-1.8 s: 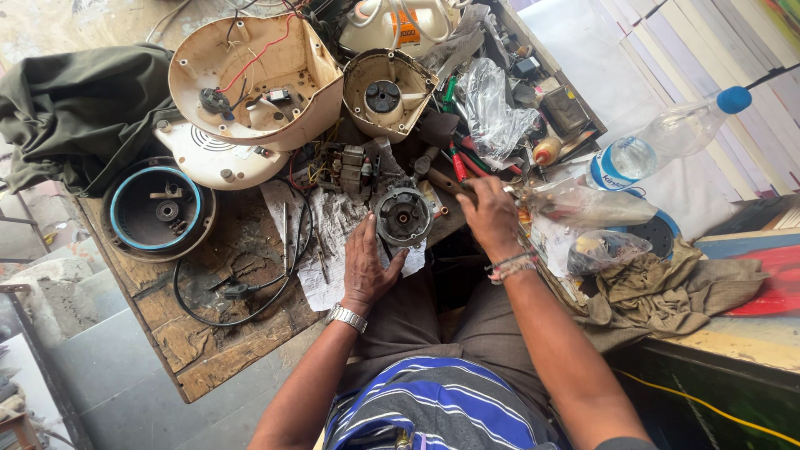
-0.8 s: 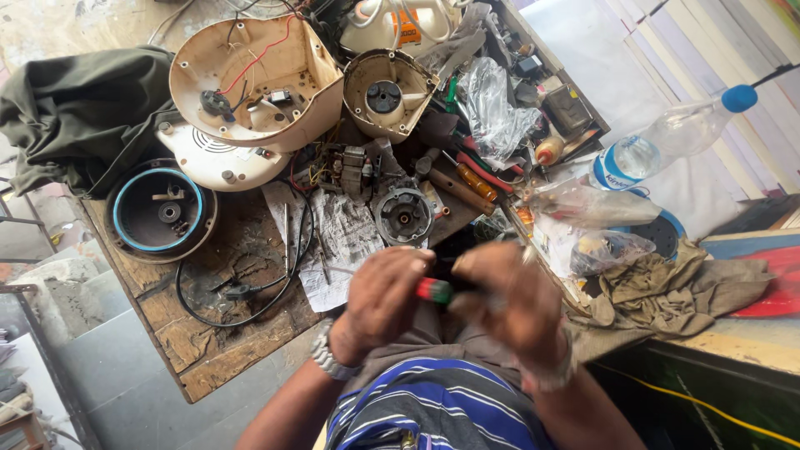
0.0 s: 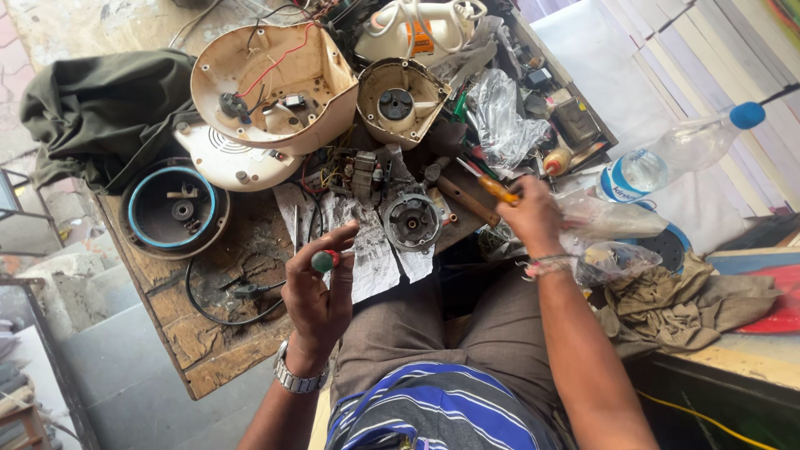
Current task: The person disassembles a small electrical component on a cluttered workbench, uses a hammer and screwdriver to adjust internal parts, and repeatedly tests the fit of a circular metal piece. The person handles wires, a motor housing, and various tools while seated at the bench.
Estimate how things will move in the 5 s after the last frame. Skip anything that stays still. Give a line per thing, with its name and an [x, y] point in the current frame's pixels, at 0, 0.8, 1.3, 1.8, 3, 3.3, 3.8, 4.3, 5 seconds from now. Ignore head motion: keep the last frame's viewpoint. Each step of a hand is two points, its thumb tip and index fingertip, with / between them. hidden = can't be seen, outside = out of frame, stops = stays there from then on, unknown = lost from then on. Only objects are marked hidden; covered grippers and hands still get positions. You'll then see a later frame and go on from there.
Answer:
red and green handled screwdriver: [328, 260] [377, 195] [393, 187] [399, 190] [411, 188] [413, 184] [427, 182] [422, 188] [406, 188]
orange handled screwdriver: [490, 185] [474, 185] [441, 204] [439, 205] [428, 209] [431, 207] [446, 198] [437, 191] [434, 196]
left hand: [349, 255]/[331, 237] [396, 204]/[383, 177] [407, 200]/[398, 165] [412, 202]/[403, 169] [422, 200]/[416, 166] [420, 198]/[417, 155] [442, 191]/[445, 161] [443, 212]/[442, 176] [439, 213]/[440, 190]
right hand: [502, 205]/[515, 190] [488, 177]/[500, 149] [450, 209]/[446, 177] [449, 209]/[440, 182] [438, 216]/[423, 181] [439, 213]/[426, 179] [445, 207]/[439, 168] [429, 204]/[426, 156] [494, 210]/[499, 196]

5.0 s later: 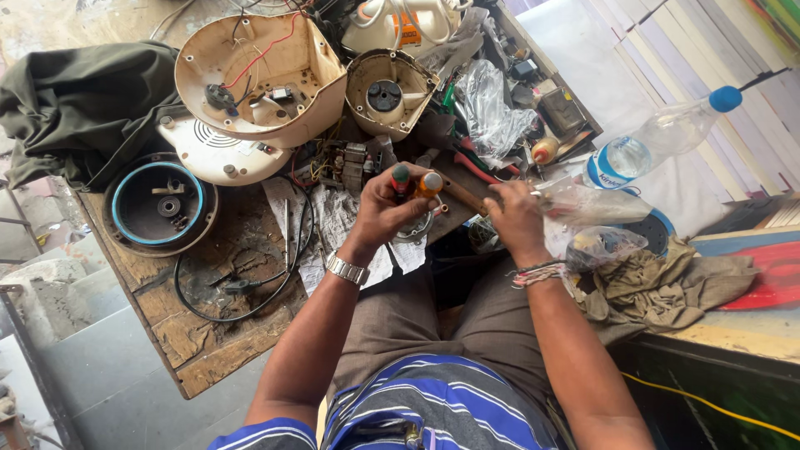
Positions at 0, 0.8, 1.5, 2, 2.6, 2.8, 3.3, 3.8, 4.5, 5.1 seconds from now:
red and green handled screwdriver: [400, 180] [400, 181] [412, 187] [410, 194] [413, 194] [412, 189] [413, 191] [411, 193] stops
wooden handled hammer: [464, 195] [447, 177] [486, 193] [462, 198] [460, 198] [469, 193] [481, 193] [498, 212] [473, 204] [465, 205]
left hand: [434, 204]/[433, 181] [433, 205]/[432, 179] [443, 212]/[441, 181] stops
right hand: [487, 201]/[492, 187] [457, 190]/[456, 162] [508, 243]/[511, 185] [486, 244]/[484, 190] [485, 243]/[481, 192] [491, 242]/[491, 186] [504, 243]/[505, 191] [521, 260]/[525, 213] [497, 256]/[504, 208] [495, 255]/[496, 209]

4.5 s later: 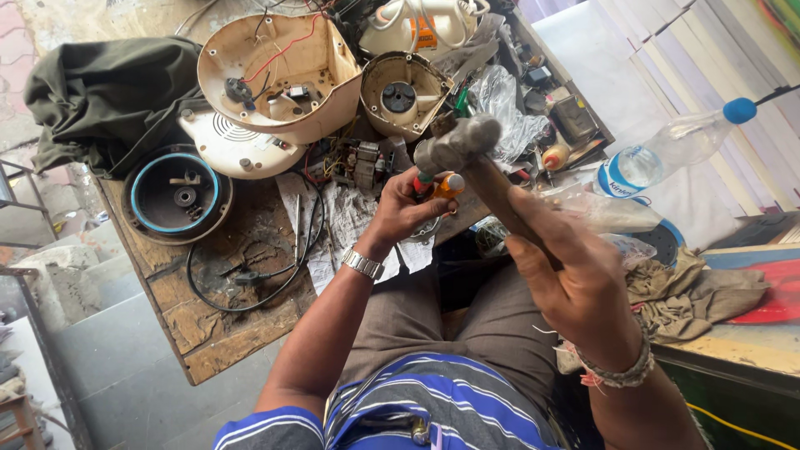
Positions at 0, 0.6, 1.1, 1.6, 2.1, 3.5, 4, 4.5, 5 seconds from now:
red and green handled screwdriver: [421, 184] [422, 189] [425, 187] [425, 192] [424, 191] [349, 258] [460, 323] [406, 288] [393, 278]
orange handled screwdriver: [448, 188] [446, 193] [450, 190] [449, 195] [447, 194] [375, 237] [428, 266] [460, 216] [473, 151]
wooden handled hammer: [490, 185] [480, 190] [493, 184] [486, 191] [487, 191] [487, 197] [452, 180] stops
left hand: [451, 207]/[450, 177] [452, 208]/[453, 181] [452, 210]/[453, 184] [454, 210]/[455, 184] [451, 207]/[453, 183] [387, 254]/[383, 224] [455, 316]/[469, 290] [428, 311]/[455, 288] [404, 281]/[415, 241]
right hand: [509, 241]/[518, 193] [506, 242]/[509, 197] [512, 240]/[526, 190] [493, 239]/[496, 191] [512, 245]/[520, 198] [487, 232]/[490, 212] [474, 260]/[439, 260] [491, 227]/[490, 209] [492, 192]/[508, 167]

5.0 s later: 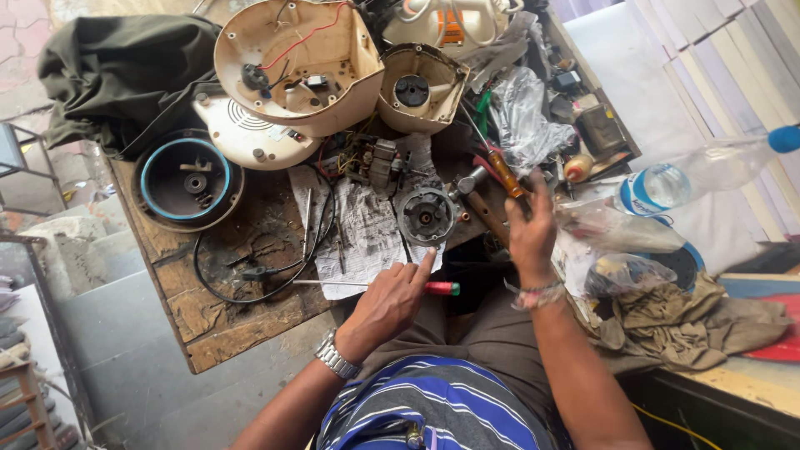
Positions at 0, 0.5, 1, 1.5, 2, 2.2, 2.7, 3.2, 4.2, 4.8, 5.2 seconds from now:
red and green handled screwdriver: [402, 286] [459, 272] [522, 240] [498, 222] [439, 206] [443, 205] [436, 201] [411, 194] [432, 199] [402, 200] [398, 195]
left hand: [413, 290]/[428, 250] [432, 290]/[440, 254] [432, 259]/[400, 210] [437, 251]/[405, 199] [440, 257]/[413, 201] [447, 250]/[417, 198] [448, 245]/[425, 193] [445, 243]/[421, 208] [445, 240]/[414, 189] [443, 246]/[419, 194] [447, 245]/[422, 203]
right hand: [510, 203]/[530, 178] [497, 269]/[492, 257] [502, 238]/[502, 232] [472, 219]/[475, 214] [425, 219]/[431, 210] [426, 221]/[431, 209] [424, 217]/[431, 204] [414, 210]/[419, 196] [422, 217]/[426, 205] [407, 210]/[413, 204] [404, 206]/[410, 202]

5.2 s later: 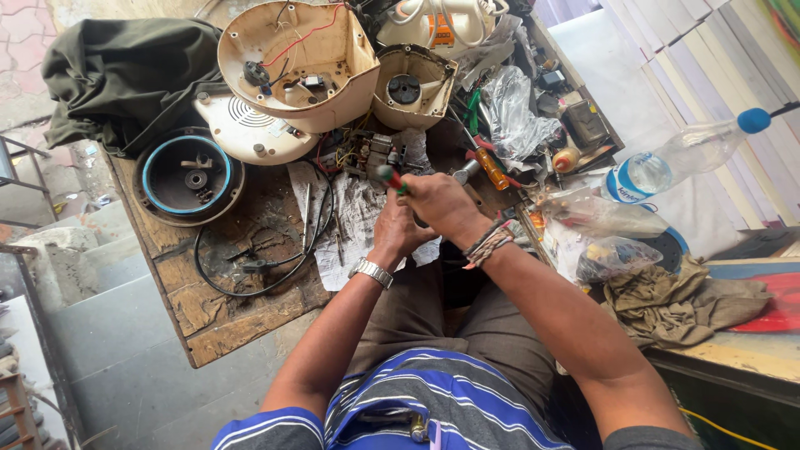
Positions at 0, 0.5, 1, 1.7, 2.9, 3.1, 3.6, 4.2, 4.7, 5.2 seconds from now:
red and green handled screwdriver: [395, 181] [466, 180] [465, 182] [465, 184] [545, 171] [527, 152] [527, 138] [527, 138] [527, 138] [518, 137]
left hand: [442, 233]/[418, 194] [438, 234]/[408, 179] [422, 221]/[418, 208] [433, 233]/[421, 215] [407, 213]/[402, 210] [397, 226]/[392, 221] [406, 233]/[399, 224] stops
right hand: [400, 193]/[407, 189] [442, 196]/[445, 186] [444, 199]/[446, 190] [443, 201]/[445, 194] [540, 164]/[531, 162] [518, 144]/[502, 145] [426, 209]/[427, 208] [424, 207]/[425, 205] [489, 158]/[491, 152] [522, 149]/[526, 138]

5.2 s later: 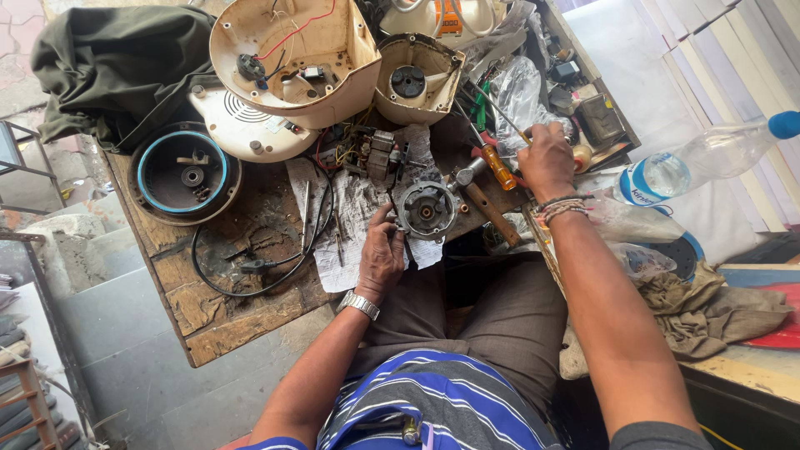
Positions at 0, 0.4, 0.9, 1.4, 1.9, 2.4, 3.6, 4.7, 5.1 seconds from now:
red and green handled screwdriver: [522, 135] [530, 216] [502, 219] [492, 222] [517, 183] [490, 143] stops
right hand: [528, 146]/[532, 135] [506, 216]/[505, 204] [479, 223]/[479, 225] [485, 227]/[485, 216] [518, 187]/[519, 179] [426, 212]/[432, 199] [464, 198]/[472, 192] [418, 221]/[422, 210] [433, 212]/[436, 202]

